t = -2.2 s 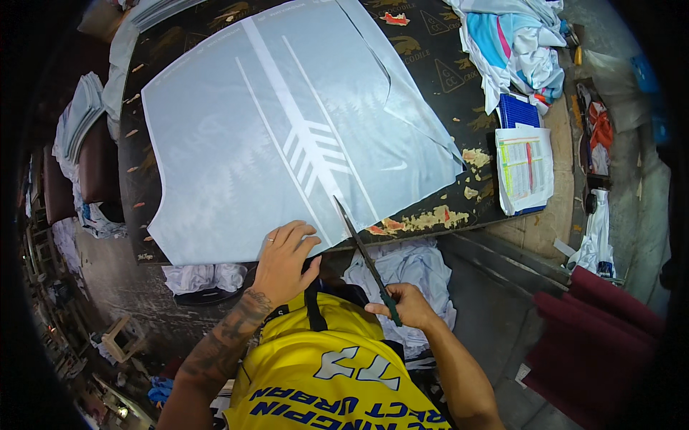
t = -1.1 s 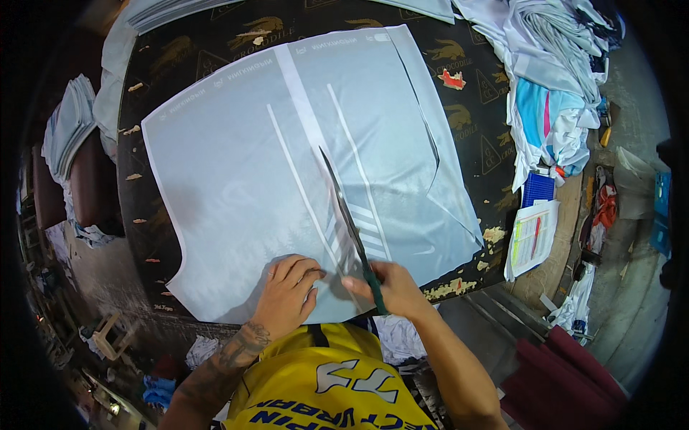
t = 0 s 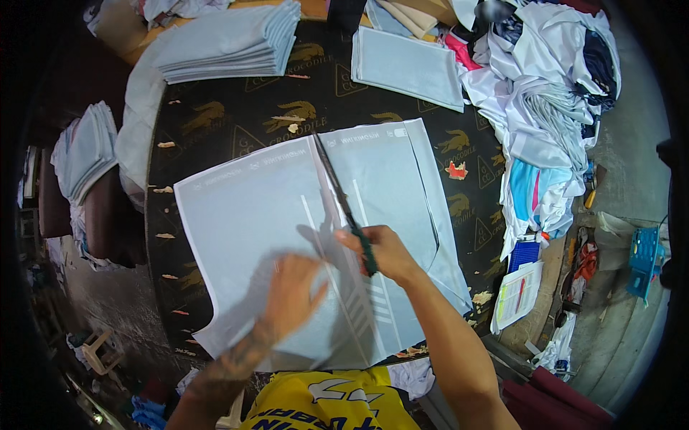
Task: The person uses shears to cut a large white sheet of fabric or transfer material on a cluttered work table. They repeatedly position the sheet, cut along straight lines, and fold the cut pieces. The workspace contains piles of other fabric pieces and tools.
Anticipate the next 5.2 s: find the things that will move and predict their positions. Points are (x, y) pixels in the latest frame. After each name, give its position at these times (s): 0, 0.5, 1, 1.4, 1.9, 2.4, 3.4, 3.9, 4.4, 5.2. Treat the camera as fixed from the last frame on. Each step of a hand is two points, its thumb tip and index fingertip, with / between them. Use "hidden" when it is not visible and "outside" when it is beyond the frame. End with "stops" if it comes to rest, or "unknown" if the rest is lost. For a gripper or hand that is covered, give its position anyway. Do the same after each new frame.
green-handled shears: (348, 212) (478, 306) (475, 319) stops
pale shorts fabric panel with navy printed face: (318, 242) (397, 280) (424, 426) outside (297, 290) (289, 284) outside (269, 303) (300, 329) (296, 315)
left hand: (324, 277)/(324, 261) (407, 160)/(408, 134) unknown
right hand: (341, 241)/(362, 257) (463, 322)/(473, 318) (443, 345)/(450, 337) outside (366, 355)/(372, 350) (378, 355)/(386, 342) (515, 396)/(529, 395) (379, 330)/(376, 323) (353, 311)/(357, 305) (371, 344)/(372, 351)

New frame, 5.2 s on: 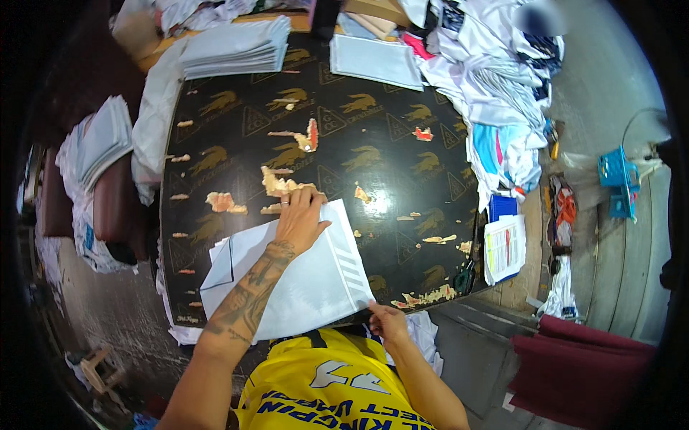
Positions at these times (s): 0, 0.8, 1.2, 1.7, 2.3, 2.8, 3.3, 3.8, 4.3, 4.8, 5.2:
pale shorts fabric panel with navy printed face: (296, 274) (419, 220) (403, 218) (385, 216) (398, 220) (393, 235) (390, 234) stops
left hand: (323, 224)/(322, 206) (343, 257)/(343, 230) (458, 270)/(456, 261) (332, 239)/(326, 217) (373, 277)/(370, 253) (365, 279)/(364, 267) (378, 243)/(386, 235) (341, 267)/(343, 255) (340, 288)/(340, 279) (348, 267)/(344, 259) (359, 283)/(360, 273)
right hand: (371, 302)/(373, 311) (418, 282)/(422, 263) (398, 291)/(399, 284) (414, 284)/(415, 270) (441, 282)/(438, 269) (430, 289)/(435, 280) (415, 286)/(421, 288) stops

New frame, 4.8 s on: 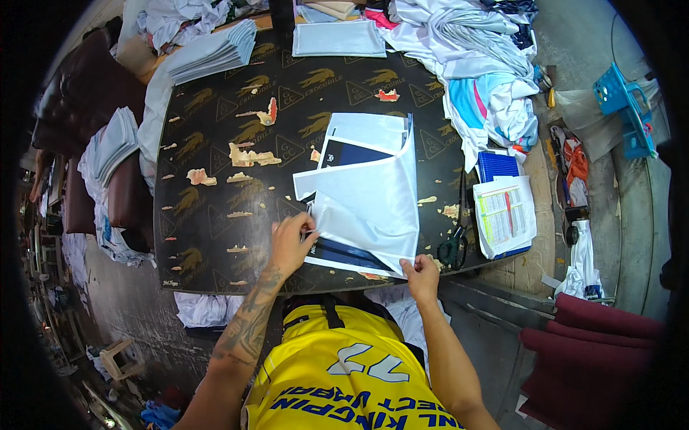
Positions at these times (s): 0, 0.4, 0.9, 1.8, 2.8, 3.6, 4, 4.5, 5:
pale shorts fabric panel with navy printed face: (363, 199) (361, 197) (363, 209) (227, 155) (234, 186) (208, 50) stops
left hand: (315, 235)/(309, 226) (327, 252)/(326, 240) (316, 256)/(300, 242) (210, 240)/(204, 230) (202, 211)/(198, 210) (174, 69)/(169, 71) (204, 73)/(197, 93) (230, 65)/(213, 82) (285, 157)/(262, 137)
right hand: (401, 261)/(411, 268) (401, 261)/(411, 265) (416, 257)/(426, 245) (310, 186)/(307, 176) (282, 151)/(295, 125) (243, 43)/(255, 30) (261, 66)/(270, 58) (390, 195)/(396, 188) outside

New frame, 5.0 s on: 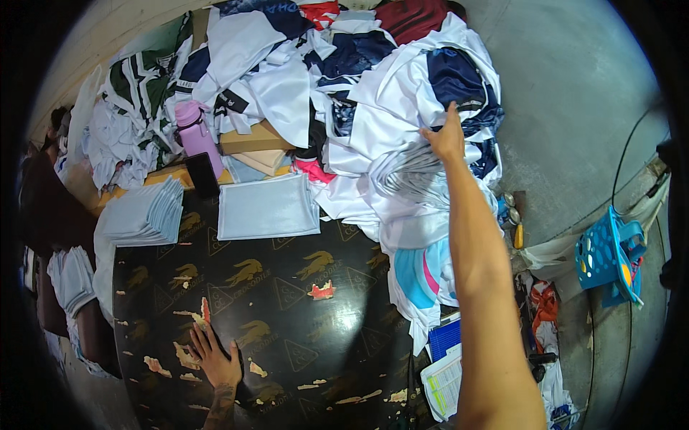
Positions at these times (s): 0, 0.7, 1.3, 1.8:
large navy and white printed fabric sheet: (436, 91) (224, 428) (102, 371) (190, 386)
left hand: (230, 345)/(204, 324) (160, 429)/(138, 403) unknown
right hand: (432, 113)/(444, 107) outside (132, 421)/(86, 376) (365, 406)/(342, 373)

